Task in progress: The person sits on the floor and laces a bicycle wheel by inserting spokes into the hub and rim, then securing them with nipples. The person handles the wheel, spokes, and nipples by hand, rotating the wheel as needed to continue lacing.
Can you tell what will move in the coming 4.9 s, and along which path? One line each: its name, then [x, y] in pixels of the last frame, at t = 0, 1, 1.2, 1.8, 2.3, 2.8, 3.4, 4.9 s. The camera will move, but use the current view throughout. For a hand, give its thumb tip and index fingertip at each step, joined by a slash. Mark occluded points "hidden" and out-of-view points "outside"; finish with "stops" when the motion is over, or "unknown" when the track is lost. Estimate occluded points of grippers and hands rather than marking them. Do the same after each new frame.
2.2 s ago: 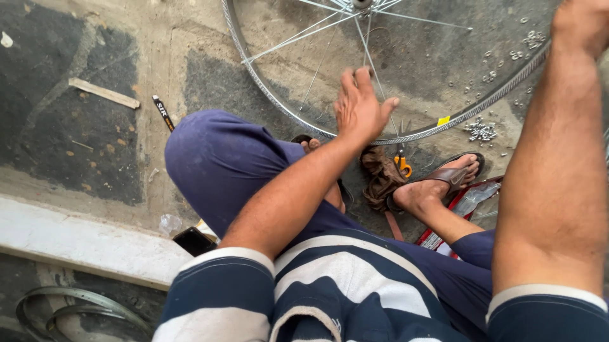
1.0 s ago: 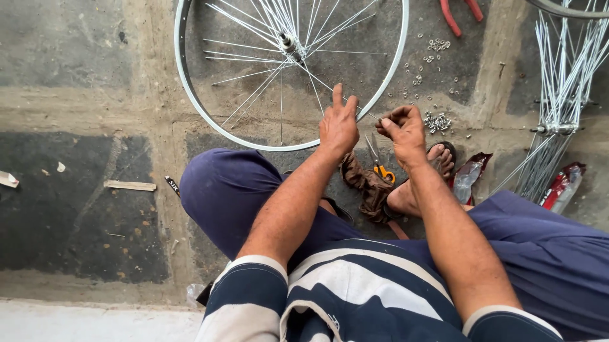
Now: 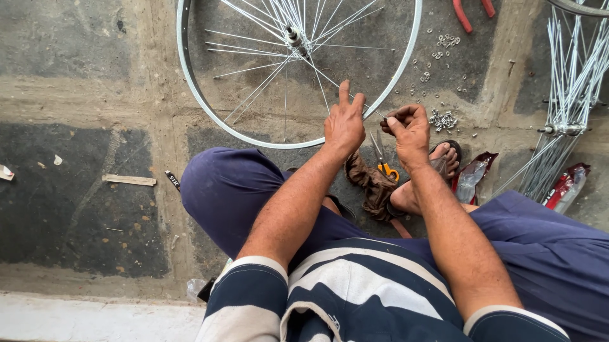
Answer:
left hand: [347, 121]/[359, 105] [344, 121]/[358, 104] [344, 120]/[358, 104] [345, 120]/[357, 103] [346, 119]/[357, 102] [351, 120]/[355, 93] [383, 136]/[368, 117] [384, 129]/[374, 117]
right hand: [391, 119]/[400, 110] [390, 109]/[385, 118] [389, 108]/[385, 121] [387, 108]/[382, 124] [388, 109]/[384, 118] [386, 105]/[381, 119] [441, 104]/[444, 104] [408, 95]/[415, 93]

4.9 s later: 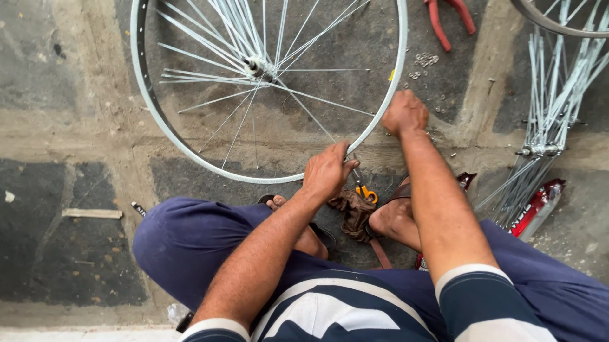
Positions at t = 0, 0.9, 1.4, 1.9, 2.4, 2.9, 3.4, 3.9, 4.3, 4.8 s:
silver bicycle wheel being laced: [264, 70] [260, 72] [262, 74] [259, 78] [251, 75] [253, 71] stops
small metal spoke nipple: hidden hidden hidden hidden [394, 152] [356, 157] [354, 156] [353, 155] [353, 154] [353, 149]
left hand: [358, 163]/[348, 146] [360, 163]/[349, 144] [358, 165]/[349, 143] [359, 166]/[350, 146] [352, 165]/[346, 141] [331, 154]/[342, 142] [333, 153]/[342, 144] [334, 151]/[343, 142] [335, 150]/[342, 146] [342, 154]/[342, 146]
right hand: [387, 106]/[396, 103] [457, 157]/[457, 151] [458, 157]/[457, 156] [460, 127]/[461, 125] [401, 153]/[401, 148] [360, 162]/[366, 152] [358, 161]/[368, 149] [357, 160]/[366, 151] [357, 159]/[366, 148] [358, 154]/[358, 149]

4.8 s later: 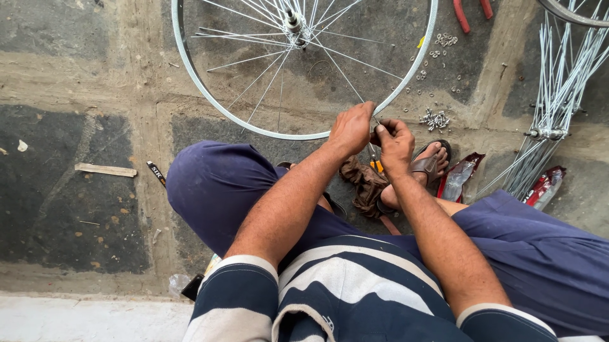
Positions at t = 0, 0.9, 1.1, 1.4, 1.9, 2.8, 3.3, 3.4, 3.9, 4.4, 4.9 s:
silver bicycle wheel being laced: [299, 31] [302, 28] [300, 27] [297, 26] [297, 26] [307, 30] [303, 43] [305, 46] [307, 44] stops
left hand: [368, 123]/[367, 115] [364, 120]/[374, 106] [364, 119]/[373, 105] [360, 118]/[370, 106] [354, 117]/[368, 106] [338, 109]/[334, 99] [279, 88]/[277, 85] [283, 88]/[279, 85] [281, 81]/[285, 90] [299, 106]/[292, 103] [332, 122]/[328, 120]
right hand: [381, 126]/[381, 122] [387, 116]/[377, 128] [386, 116]/[376, 129] [382, 117]/[377, 125] [382, 117]/[376, 128] [377, 113]/[385, 104] [382, 117]/[386, 109] [382, 117]/[386, 109] [383, 114]/[386, 107] [373, 117]/[383, 107] [374, 111]/[385, 105]

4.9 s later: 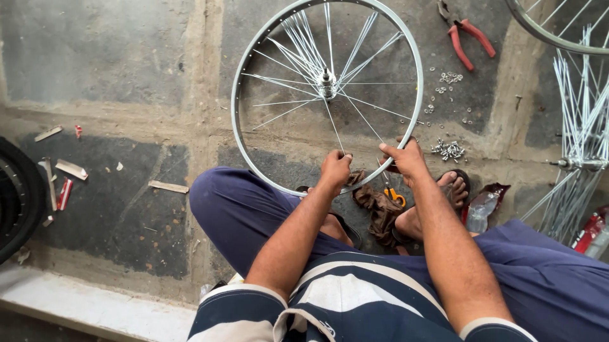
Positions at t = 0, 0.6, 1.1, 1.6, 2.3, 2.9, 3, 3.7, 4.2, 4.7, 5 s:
silver bicycle wheel being laced: [327, 91] [322, 89] [320, 89] [320, 94] [320, 89] [329, 93] [328, 94] [329, 98] [330, 105] [332, 99] [332, 100]
left hand: [348, 155]/[346, 154] [320, 100]/[307, 91] [289, 79]/[291, 83] [329, 71]/[329, 53] [328, 123]/[312, 113] [335, 136]/[330, 136] [334, 143]/[328, 142] [379, 163]/[380, 170] [381, 168]/[382, 177] [393, 168]/[387, 170] [391, 167]/[384, 171]
right hand: [383, 144]/[397, 139] [386, 145]/[393, 142] [388, 147]/[398, 144] [389, 145]/[396, 145] [412, 130]/[397, 141] [410, 130]/[407, 134] [408, 129]/[406, 133] [448, 108]/[449, 108] [451, 106]/[452, 101] [464, 134]/[466, 128] [464, 155]/[464, 148]

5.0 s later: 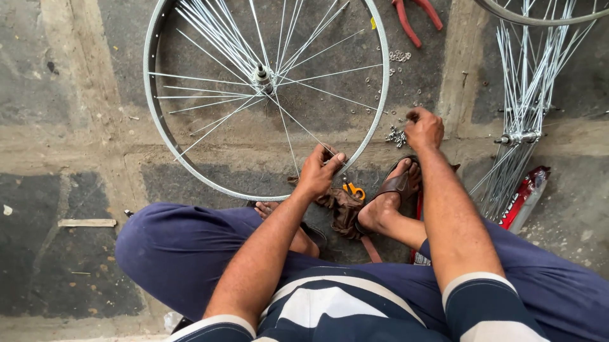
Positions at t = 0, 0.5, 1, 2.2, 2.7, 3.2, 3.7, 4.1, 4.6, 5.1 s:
silver bicycle wheel being laced: [265, 81] [267, 73] [272, 63] [282, 64] [271, 80] [268, 82] [269, 81] stops
small metal spoke nipple: hidden hidden [403, 133] [390, 141] [379, 152] [374, 153] stops
left hand: [343, 155]/[335, 157] [349, 144]/[341, 147] [355, 129]/[348, 135] [363, 124]/[363, 131] [363, 134]/[362, 140] [359, 136]/[360, 141] [360, 136]/[361, 141] [360, 136]/[360, 141] [359, 135]/[360, 142] [365, 143]/[366, 146]
right hand: [408, 124]/[408, 116] [407, 113]/[408, 110] [408, 133]/[407, 126] [390, 140]/[392, 132] [384, 156]/[394, 146] [377, 157]/[386, 146] [377, 157]/[385, 147] [376, 156]/[385, 146] [381, 147]/[374, 151] [380, 143]/[373, 147]

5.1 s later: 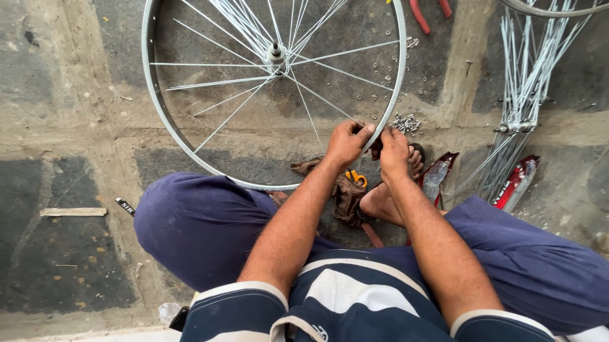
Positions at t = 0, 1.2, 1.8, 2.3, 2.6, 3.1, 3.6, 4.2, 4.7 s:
silver bicycle wheel being laced: [276, 60] [288, 52] [290, 51] [288, 49] [286, 51] [284, 47] [282, 42] [291, 40] [290, 41]
small metal spoke nipple: hidden hidden hidden hidden hidden [400, 111] [393, 122] [383, 118] [382, 116]
left hand: [372, 128]/[372, 132] [380, 122]/[374, 128] [380, 118]/[376, 124] [383, 115]/[378, 121] [381, 116]/[374, 125] [376, 105]/[383, 117] [379, 104]/[375, 115] [374, 124]/[371, 98] [376, 124]/[373, 98]
right hand: [386, 130]/[378, 134] [409, 61]/[413, 57] [411, 54]/[412, 53] [410, 107]/[408, 104] [403, 110]/[402, 113] [408, 102]/[408, 102] [398, 122]/[399, 117] [389, 115]/[384, 116] [390, 111]/[383, 118]

